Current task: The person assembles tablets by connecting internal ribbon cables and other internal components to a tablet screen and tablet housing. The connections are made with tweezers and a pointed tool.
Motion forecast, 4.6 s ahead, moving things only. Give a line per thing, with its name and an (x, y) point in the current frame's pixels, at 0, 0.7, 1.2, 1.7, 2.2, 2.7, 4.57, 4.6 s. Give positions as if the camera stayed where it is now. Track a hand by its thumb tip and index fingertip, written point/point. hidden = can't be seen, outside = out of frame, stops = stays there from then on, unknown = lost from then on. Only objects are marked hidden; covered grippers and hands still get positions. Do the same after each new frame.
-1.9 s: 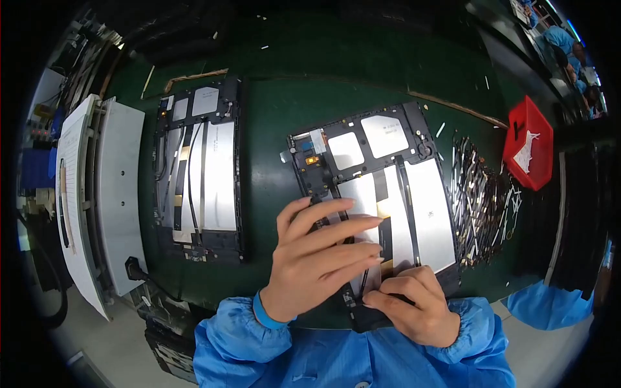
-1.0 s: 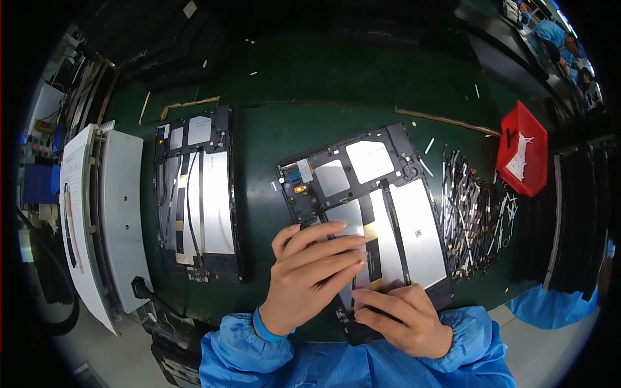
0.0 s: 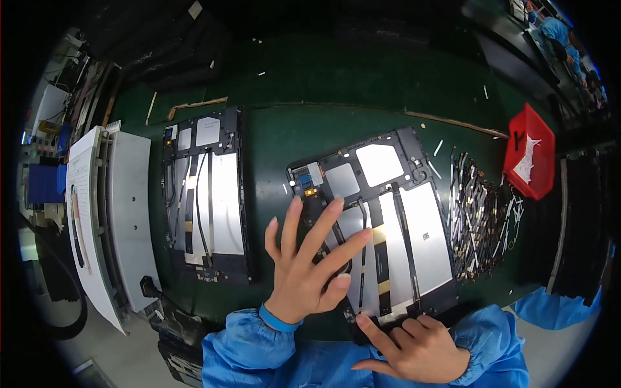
black tablet assembly with silver panels: (376, 231) (386, 239) hidden hidden hidden hidden hidden hidden
thin black ribbon cable: (364, 262) (361, 279) hidden hidden hidden hidden hidden hidden
left hand: (355, 275)/(363, 234) (335, 353)/(308, 267) (339, 222)/(302, 167) (330, 234)/(302, 163) (312, 249)/(297, 168) (331, 230)/(313, 192) (345, 310)/(339, 299) (345, 309)/(339, 299)
right hand: (358, 368)/(364, 321) (451, 286)/(464, 243) unknown

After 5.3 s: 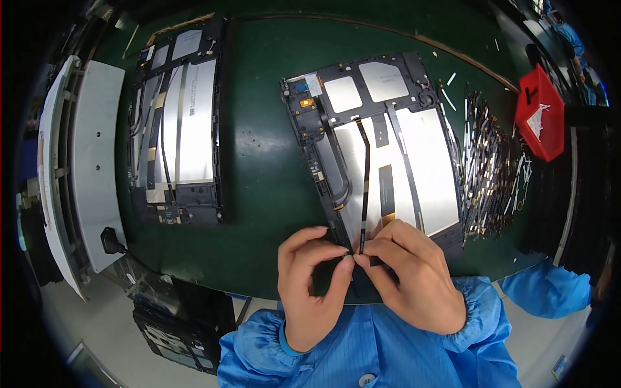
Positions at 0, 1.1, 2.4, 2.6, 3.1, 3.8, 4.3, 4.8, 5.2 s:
thin black ribbon cable: (366, 189) (352, 333) (355, 237) (365, 232) (365, 217) (365, 201) (366, 194) (366, 194) (359, 187)
left hand: (344, 264)/(337, 251) (353, 281)/(362, 266) (355, 234)/(354, 225) (372, 227)/(368, 217) (367, 204)/(370, 193) (367, 203)/(371, 172) (374, 260)/(365, 200) (364, 207)/(367, 143) (355, 239)/(305, 189)
right hand: (368, 265)/(368, 251) (383, 305)/(377, 301) (382, 269)/(371, 257) (383, 272)/(372, 258) (383, 270)/(368, 260) (378, 272)/(371, 259) (385, 286)/(383, 258) (362, 313)/(371, 257) (435, 208)/(453, 178)

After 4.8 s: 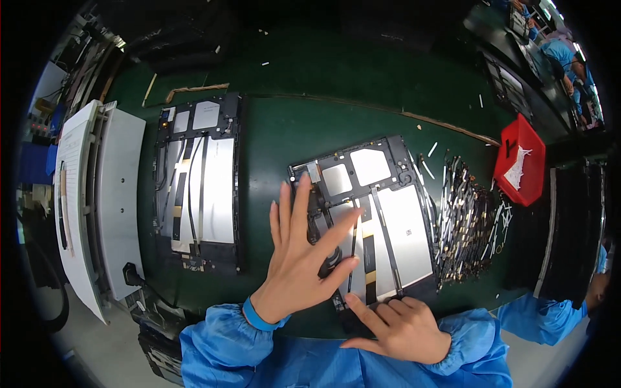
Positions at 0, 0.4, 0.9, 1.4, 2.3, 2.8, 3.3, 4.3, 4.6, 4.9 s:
black tablet assembly with silver panels: (367, 228) (365, 227) (512, 103) outside outside stops
black tablet assembly with silver panels: hidden hidden (591, 224) (591, 224) (591, 224) (591, 224) (588, 222) (559, 230) (424, 274) (372, 250)
stack of black tablet assemblies: hidden hidden hidden hidden (568, 228) (568, 228) (569, 229) (548, 240) (388, 258) (352, 249)
black pointed tool: hidden hidden hidden hidden (567, 329) (557, 309) (548, 292) hidden hidden hidden
left hand: (352, 261)/(354, 213) (345, 286)/(305, 247) (355, 291)/(331, 164) (388, 200)/(362, 149) (463, 243)/(470, 206) (578, 254)/(554, 208) (598, 247)/(557, 199) (542, 340)/(530, 233) (269, 358)/(307, 329) (279, 330)/(270, 304)
right hand: (351, 343)/(358, 299) (413, 259)/(430, 233) (566, 171)/(545, 130) outside unknown

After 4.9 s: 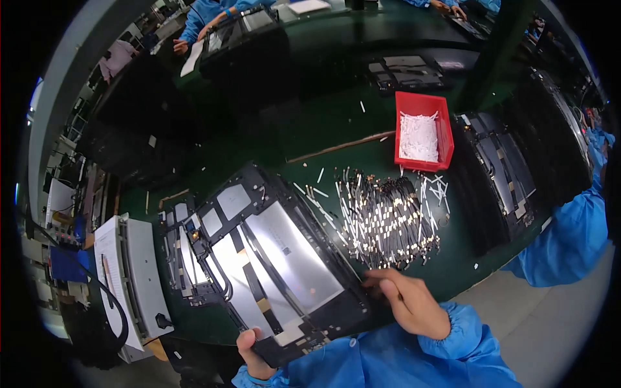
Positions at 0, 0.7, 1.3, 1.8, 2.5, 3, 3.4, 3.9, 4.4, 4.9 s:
thin black ribbon cable: hidden hidden hidden (300, 310) (289, 328) (284, 300) (240, 364) (249, 349) (243, 342) (237, 336)
black pointed tool: hidden hidden hidden (313, 339) (297, 340) (286, 340) hidden hidden hidden hidden
white backing strip: hidden hidden hidden hidden hidden hidden (248, 369) (265, 358) (435, 177) hidden
left hand: (252, 337)/(247, 321) (255, 324)/(239, 297) outside/(285, 360) (253, 370)/(271, 362) (279, 344)/(269, 340) (283, 343)/(270, 340) (264, 344)/(264, 342) (280, 364)/(276, 357) (275, 361)/(266, 358) (267, 323)/(260, 314)
right hand: (384, 279)/(372, 273) (391, 256)/(395, 253) (312, 336)/(342, 326) (290, 339)/(291, 333) (282, 343)/(275, 332) (281, 344)/(273, 331) (257, 370)/(255, 349) (256, 376)/(242, 355) (448, 175)/(448, 163) (292, 354)/(289, 346)

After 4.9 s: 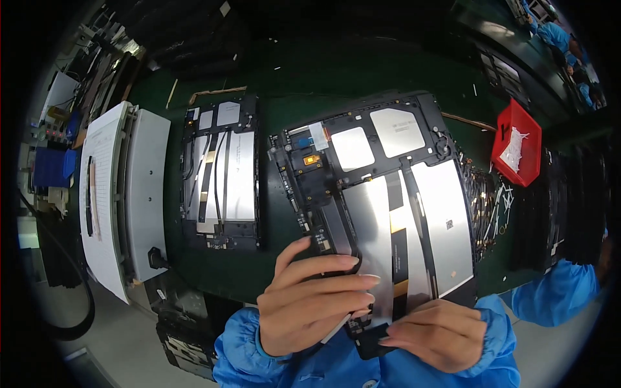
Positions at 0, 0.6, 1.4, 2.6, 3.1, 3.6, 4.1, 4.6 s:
black tablet assembly with silver panels: (383, 213) (383, 213) (383, 213) (383, 213) (382, 225) (485, 78) outside hidden
thin black ribbon cable: (336, 330) (334, 319) (369, 283) (368, 251) (367, 248) (461, 75) hidden hidden
left hand: (362, 305)/(368, 296) (364, 306)/(364, 293) (371, 266)/(375, 259) (372, 332)/(366, 225) (340, 335)/(292, 250) outside unknown
right hand: (386, 344)/(389, 336) (376, 331)/(370, 323) (380, 332)/(366, 326) (372, 359)/(380, 297) (456, 260)/(475, 222) (575, 121)/(549, 72) outside (531, 20)/(523, 27)

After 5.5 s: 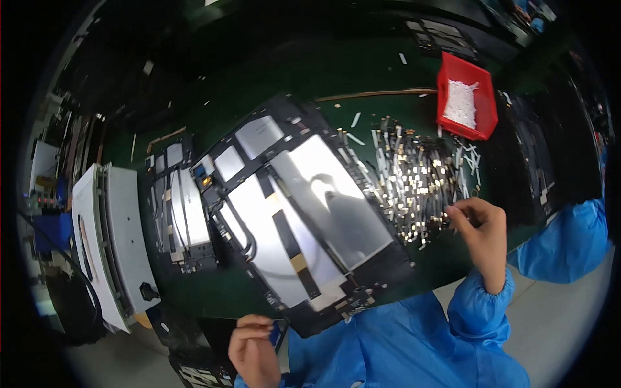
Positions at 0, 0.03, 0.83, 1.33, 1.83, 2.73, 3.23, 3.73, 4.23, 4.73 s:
thin black ribbon cable: hidden hidden (349, 308) (334, 243) (338, 257) (305, 314) (298, 320) (269, 307) (271, 295) (265, 286)
black pointed tool: hidden hidden hidden (325, 290) (311, 304) (310, 323) hidden hidden hidden hidden
white backing strip: hidden hidden hidden hidden hidden (305, 314) (415, 207) (486, 102) hidden hidden
left hand: (252, 344)/(267, 332) (259, 343)/(273, 330) (275, 359)/(290, 307) (282, 310)/(284, 304) (288, 305)/(279, 299) (306, 338)/(299, 328) (307, 340)/(298, 329) (285, 318)/(271, 317) (278, 286)/(265, 280) (275, 279)/(263, 271)
right hand: (450, 212)/(453, 214) (452, 211)/(455, 214) (336, 312)/(342, 300) (310, 297)/(310, 285) (304, 310)/(296, 296) (292, 328)/(294, 304) (295, 336)/(284, 328) (492, 108)/(493, 94) (311, 316)/(296, 306) (325, 307)/(302, 299)

